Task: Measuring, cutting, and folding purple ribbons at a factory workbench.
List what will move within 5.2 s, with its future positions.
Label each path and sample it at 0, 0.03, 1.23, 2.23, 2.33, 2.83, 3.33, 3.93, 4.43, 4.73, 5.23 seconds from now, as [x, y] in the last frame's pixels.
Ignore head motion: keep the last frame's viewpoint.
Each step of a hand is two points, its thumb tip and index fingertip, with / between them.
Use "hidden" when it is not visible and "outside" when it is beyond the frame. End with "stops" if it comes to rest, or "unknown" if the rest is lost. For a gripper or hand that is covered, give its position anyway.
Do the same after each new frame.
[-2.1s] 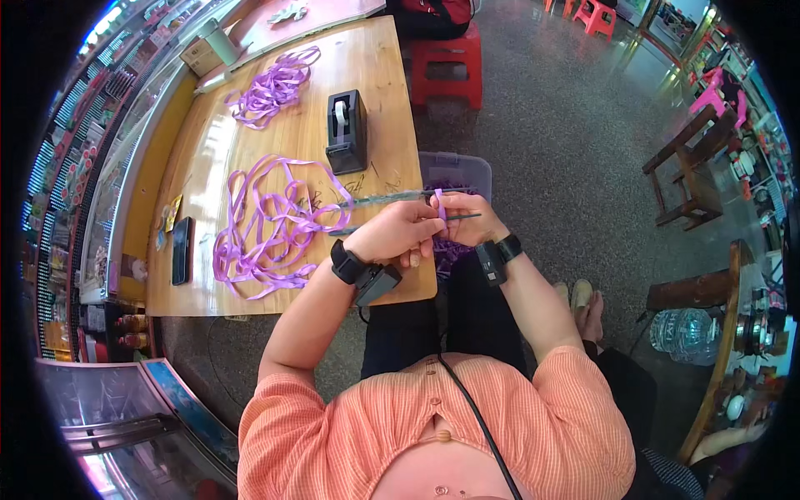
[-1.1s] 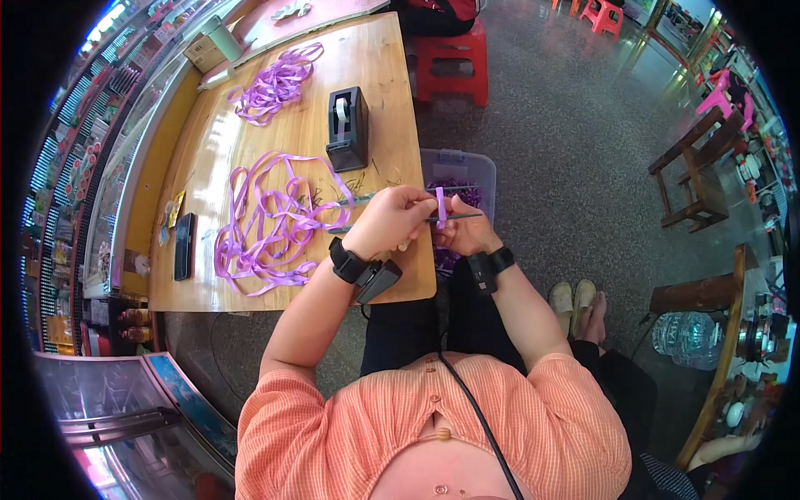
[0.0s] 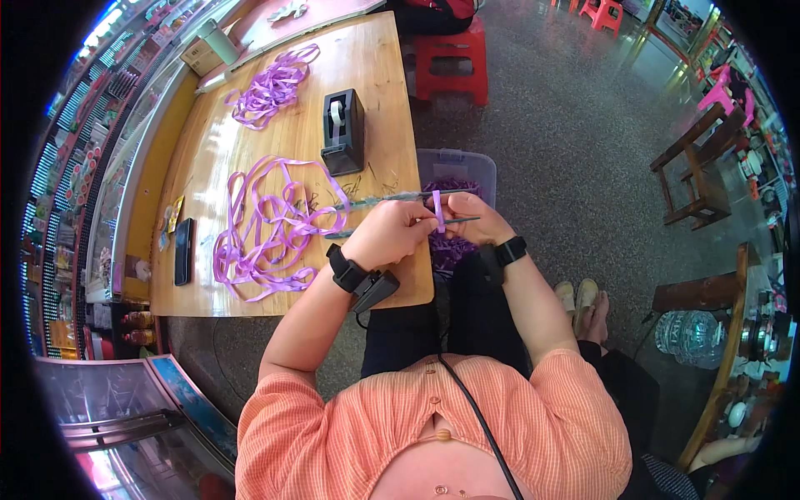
bunch of purple ribbon loops: [272, 87] [272, 87] [272, 87] [276, 74] [280, 78] [208, 152] [249, 220] stops
purple ribbon loop: hidden hidden hidden hidden hidden hidden [300, 148] [198, 140] [305, 238] [414, 323] [431, 254]
left hand: [435, 225]/[430, 230] [435, 225]/[429, 230] [368, 227]/[374, 213] [297, 94]/[285, 89] [285, 101]/[286, 97] [198, 143]/[199, 132] [285, 163]/[281, 159] [174, 76]/[186, 76] [264, 167]/[278, 162] [399, 269]/[388, 274] [440, 236]/[439, 246]
right hand: [447, 200]/[437, 208] [445, 199]/[434, 207] [477, 207]/[474, 192] [393, 288]/[390, 281] [394, 288]/[390, 281] [393, 282]/[389, 277] [393, 277]/[392, 274] [393, 275]/[391, 272] [395, 250]/[394, 227] [450, 218]/[438, 193] [468, 249]/[472, 185]

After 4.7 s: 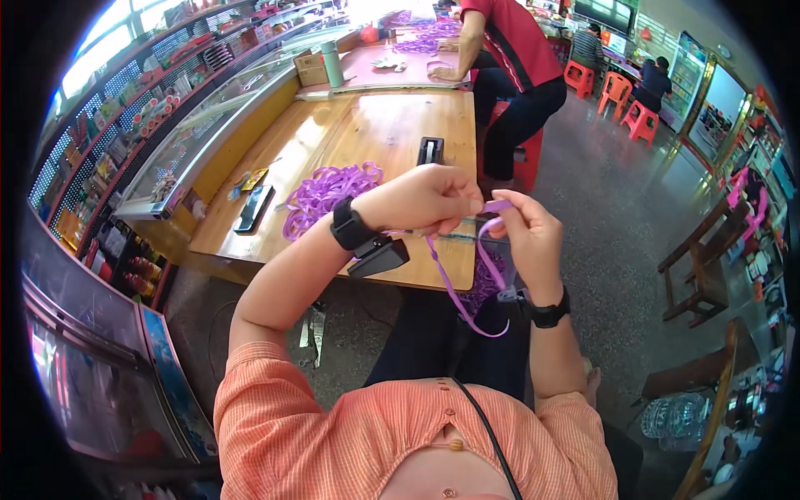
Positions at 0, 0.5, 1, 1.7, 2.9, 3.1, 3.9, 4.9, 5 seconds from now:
purple ribbon loop: [469, 265] [478, 244] [522, 277] [502, 227] [475, 285] [474, 287] [474, 275] [474, 284] [475, 277]
left hand: [478, 211]/[466, 220] [490, 227]/[486, 238] [500, 259]/[503, 253] [480, 217]/[477, 221] [479, 231]/[483, 217] [475, 272]/[482, 259] [465, 329]/[462, 329] stops
right hand: [504, 203]/[498, 191] [502, 249]/[512, 207] [539, 246]/[536, 236] [504, 228]/[496, 221] [465, 330]/[465, 337] [461, 339]/[461, 347] [461, 343]/[457, 345] [459, 344]/[461, 348] [474, 331]/[475, 329]

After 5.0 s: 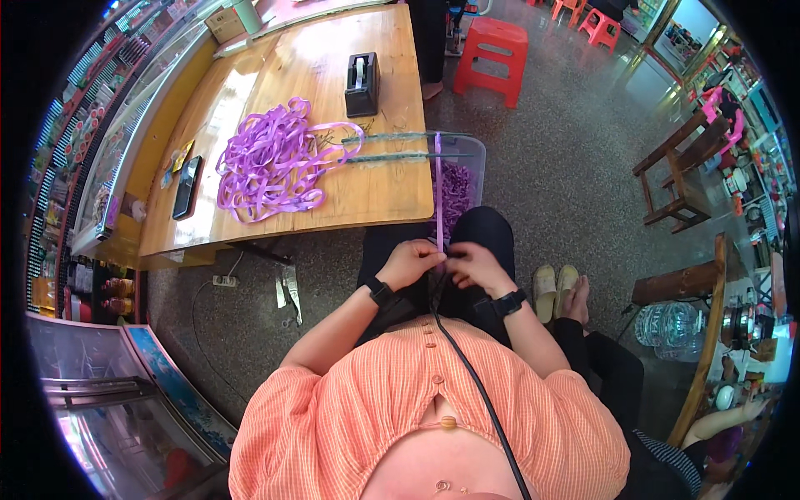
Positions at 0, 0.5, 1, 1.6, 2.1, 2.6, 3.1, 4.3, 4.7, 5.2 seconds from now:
purple ribbon loop: [439, 199] [438, 203] [441, 204] [444, 203] [449, 213] [452, 213] [467, 147] [446, 156] [447, 156] [447, 178]
left hand: [442, 258]/[441, 259] [441, 262]/[440, 262] [442, 261]/[443, 263] [448, 262]/[448, 266] [451, 287]/[448, 286] [461, 299]/[456, 296] [444, 176]/[453, 158] [441, 137]/[438, 136] stops
right hand: [449, 259]/[450, 256] [436, 196]/[432, 200] [436, 153]/[436, 153] [438, 155]/[437, 152] [443, 168]/[439, 177] [459, 195]/[453, 195] [468, 132]/[456, 121] [450, 175]/[447, 173] [437, 173]/[436, 172] [451, 222]/[452, 217]

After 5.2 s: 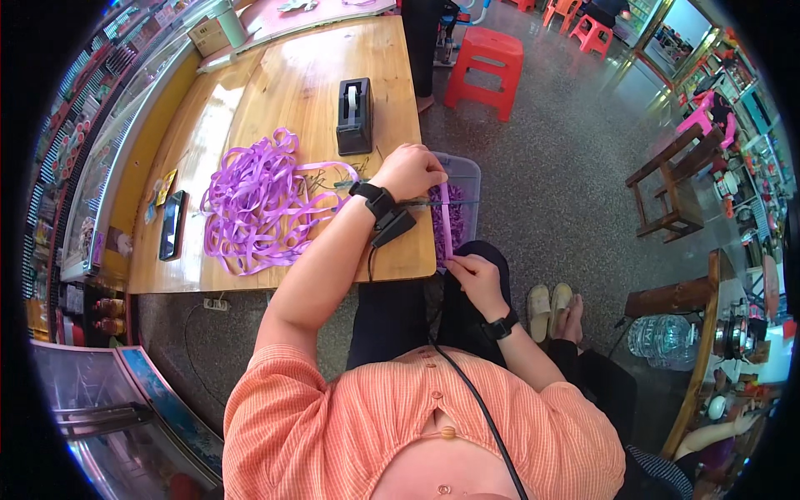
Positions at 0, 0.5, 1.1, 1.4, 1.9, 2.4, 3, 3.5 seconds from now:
purple ribbon loop: [446, 220] [446, 225] [453, 181] [442, 179] [441, 181] [440, 183] [443, 194] [444, 192]
left hand: [441, 178]/[437, 174] [442, 179]/[437, 176] [452, 184]/[449, 178] [449, 169]/[437, 166] [442, 160]/[436, 156] [442, 159]/[437, 156] [447, 176]/[438, 171] [446, 193]/[440, 209]
right hand: [450, 265]/[450, 260] [450, 274]/[447, 275] [452, 157]/[446, 164] [476, 152]/[470, 152] [445, 187]/[439, 173] [441, 181]/[434, 173] [441, 211]/[437, 212] [449, 211]/[444, 220]

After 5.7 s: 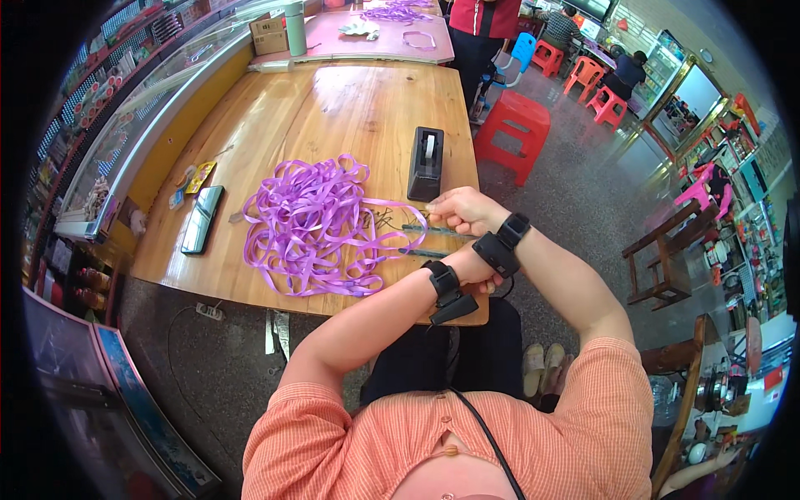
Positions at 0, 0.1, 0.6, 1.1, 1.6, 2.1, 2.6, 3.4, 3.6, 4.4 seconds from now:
small metal twist tie: [426, 209] [442, 194] [496, 246] hidden hidden hidden hidden hidden hidden hidden
left hand: [504, 261]/[506, 272] [505, 263]/[504, 273] [498, 264]/[497, 268] [498, 267]/[494, 267] [498, 267]/[494, 267] [499, 267]/[491, 273] [497, 266]/[491, 273] [496, 268]/[490, 272] [496, 269]/[490, 271] [484, 239]/[481, 243]
right hand: [430, 205]/[430, 209] [451, 204]/[451, 209] [505, 249]/[505, 250] [502, 248]/[507, 245] [502, 245]/[501, 239] [492, 249]/[484, 248] [518, 248]/[508, 249] [481, 251]/[467, 252] [484, 252]/[471, 255] [499, 241]/[484, 248]

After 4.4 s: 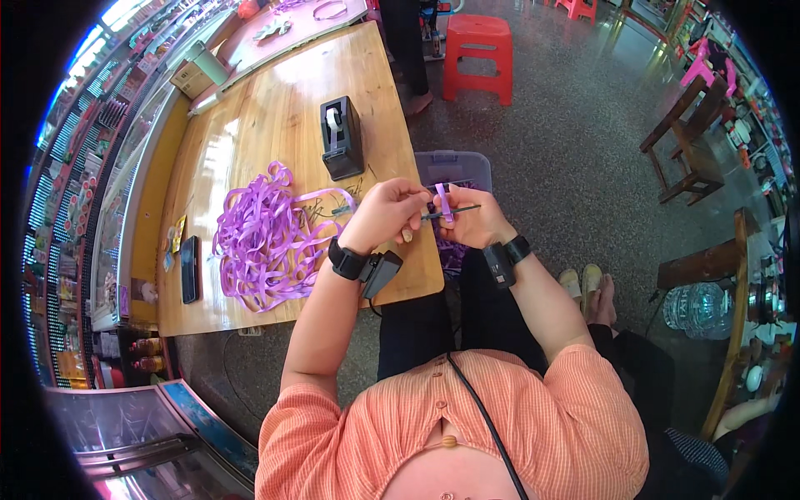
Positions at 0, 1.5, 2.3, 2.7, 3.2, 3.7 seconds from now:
left hand: [423, 194]/[426, 198] [438, 212]/[436, 219] [437, 216]/[439, 219] [438, 217]/[440, 218] [438, 215]/[439, 218] [422, 239]/[428, 227]

